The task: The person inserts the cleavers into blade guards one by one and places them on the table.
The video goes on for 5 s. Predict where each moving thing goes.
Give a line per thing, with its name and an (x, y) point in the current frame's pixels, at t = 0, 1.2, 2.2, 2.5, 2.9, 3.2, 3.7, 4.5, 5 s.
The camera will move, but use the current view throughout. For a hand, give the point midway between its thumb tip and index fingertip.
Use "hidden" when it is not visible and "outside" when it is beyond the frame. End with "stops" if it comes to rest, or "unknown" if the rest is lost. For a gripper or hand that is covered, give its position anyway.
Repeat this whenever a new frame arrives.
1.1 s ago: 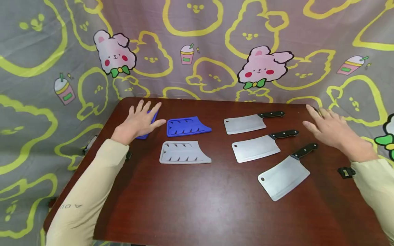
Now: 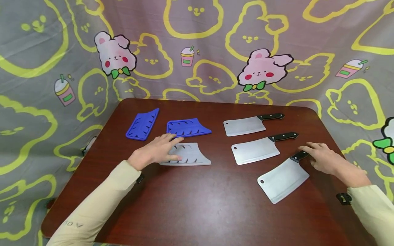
translucent gray blade guard: (183, 154) (184, 154) (192, 145) (193, 142) (194, 141) (194, 139) (192, 138) (193, 139) (197, 141)
steel cleaver with black handle: (287, 178) (281, 171) (276, 146) (267, 142) (265, 138) (264, 139) (264, 139) (265, 140) (261, 130)
left hand: (183, 148) (179, 155) (186, 147) (186, 143) (185, 143) (185, 141) (184, 140) (185, 140) (189, 142)
right hand: (306, 155) (306, 161) (305, 142) (307, 141) (302, 137) (303, 136) (305, 137) (307, 139) (303, 130)

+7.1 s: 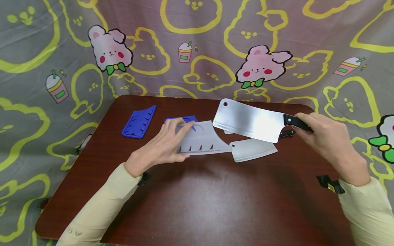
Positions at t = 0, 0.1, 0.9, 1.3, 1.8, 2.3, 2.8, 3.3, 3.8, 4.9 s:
translucent gray blade guard: (199, 139) (199, 139) (196, 145) (192, 147) (200, 152) (198, 156) (210, 167) (211, 168) (210, 171) (206, 180)
steel cleaver with black handle: (254, 122) (254, 121) (252, 134) (247, 150) (234, 153) (232, 155) (215, 165) (216, 167) (218, 172) (214, 180)
left hand: (191, 140) (191, 140) (186, 143) (183, 145) (191, 153) (188, 155) (201, 169) (203, 170) (201, 174) (194, 140)
right hand: (297, 126) (296, 126) (293, 137) (285, 146) (269, 145) (273, 149) (248, 156) (248, 161) (248, 170) (266, 145)

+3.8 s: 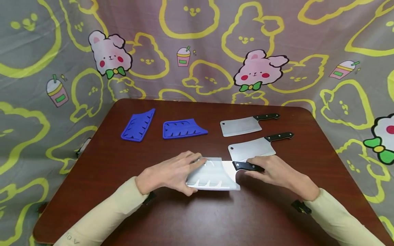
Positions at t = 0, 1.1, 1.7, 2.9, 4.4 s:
translucent gray blade guard: (209, 174) (205, 183) stops
steel cleaver with black handle: (217, 174) (213, 183) stops
blue blade guard: (183, 128) (183, 128) (183, 128) (184, 128) (187, 137)
steel cleaver with black handle: (255, 149) (255, 149) (255, 149) (254, 151) (250, 139)
left hand: (201, 176) (193, 143) (188, 124) (184, 129) (187, 134)
right hand: (247, 172) (264, 147) (271, 138) (274, 143) (278, 138)

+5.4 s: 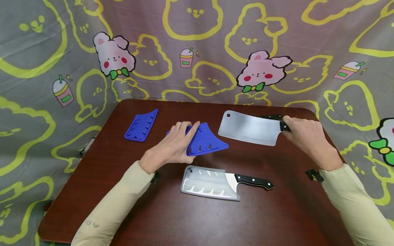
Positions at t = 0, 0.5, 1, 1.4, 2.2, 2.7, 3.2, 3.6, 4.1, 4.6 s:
blue blade guard: (199, 141) (202, 142) (204, 144) (204, 143) (204, 142) (204, 141) (202, 144) (200, 147) (198, 148) (200, 151)
steel cleaver with black handle: (255, 129) (253, 126) (251, 124) (250, 125) (249, 126) (249, 125) (250, 131) (249, 143) (250, 149) (248, 154)
left hand: (197, 140) (200, 142) (202, 144) (202, 142) (201, 142) (201, 141) (201, 145) (198, 148) (198, 149) (200, 152)
right hand: (288, 130) (291, 127) (287, 128) (286, 131) (284, 133) (286, 130) (286, 134) (282, 142) (280, 146) (277, 149)

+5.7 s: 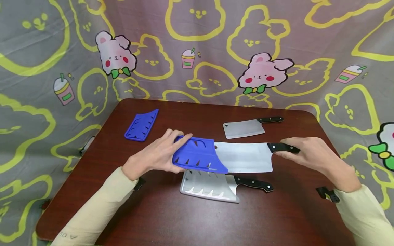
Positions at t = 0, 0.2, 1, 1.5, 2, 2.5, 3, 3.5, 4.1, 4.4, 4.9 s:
blue blade guard: (198, 154) (198, 155) (201, 154) (220, 159) (219, 154) (214, 153) (211, 154) stops
steel cleaver with black handle: (246, 156) (247, 157) (241, 156) (226, 158) (225, 153) (221, 151) (217, 154) stops
left hand: (188, 153) (188, 154) (193, 157) (209, 159) (209, 154) (205, 151) (193, 138) (170, 125) (151, 121) (149, 123) (146, 125)
right hand: (280, 151) (281, 151) (271, 154) (255, 154) (254, 150) (249, 149) (252, 143) (261, 134) (265, 125) stops

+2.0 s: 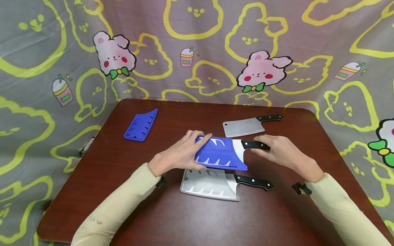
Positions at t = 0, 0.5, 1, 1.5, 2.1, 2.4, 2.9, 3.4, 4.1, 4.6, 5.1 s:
blue blade guard: (219, 153) (214, 151) (210, 153) stops
steel cleaver with black handle: (225, 152) (220, 150) (217, 153) stops
blue blade guard: (140, 126) (140, 126) (140, 126) (140, 126) (140, 126) (144, 123) (145, 123) (146, 126) (150, 128) (157, 128) (175, 127)
steel cleaver with black handle: (247, 126) (247, 126) (247, 126) (247, 126) (247, 126) (247, 126) (247, 126) (246, 123) (249, 123) (247, 118) (246, 118)
left hand: (208, 153) (205, 150) (192, 137) (170, 125) (150, 120) (148, 123) (146, 124) (143, 127) (147, 128) (152, 130) (169, 129)
right hand: (253, 149) (248, 147) (251, 141) (260, 132) (264, 123) (264, 122) (265, 121) (270, 124) (278, 131) (276, 127) (271, 123)

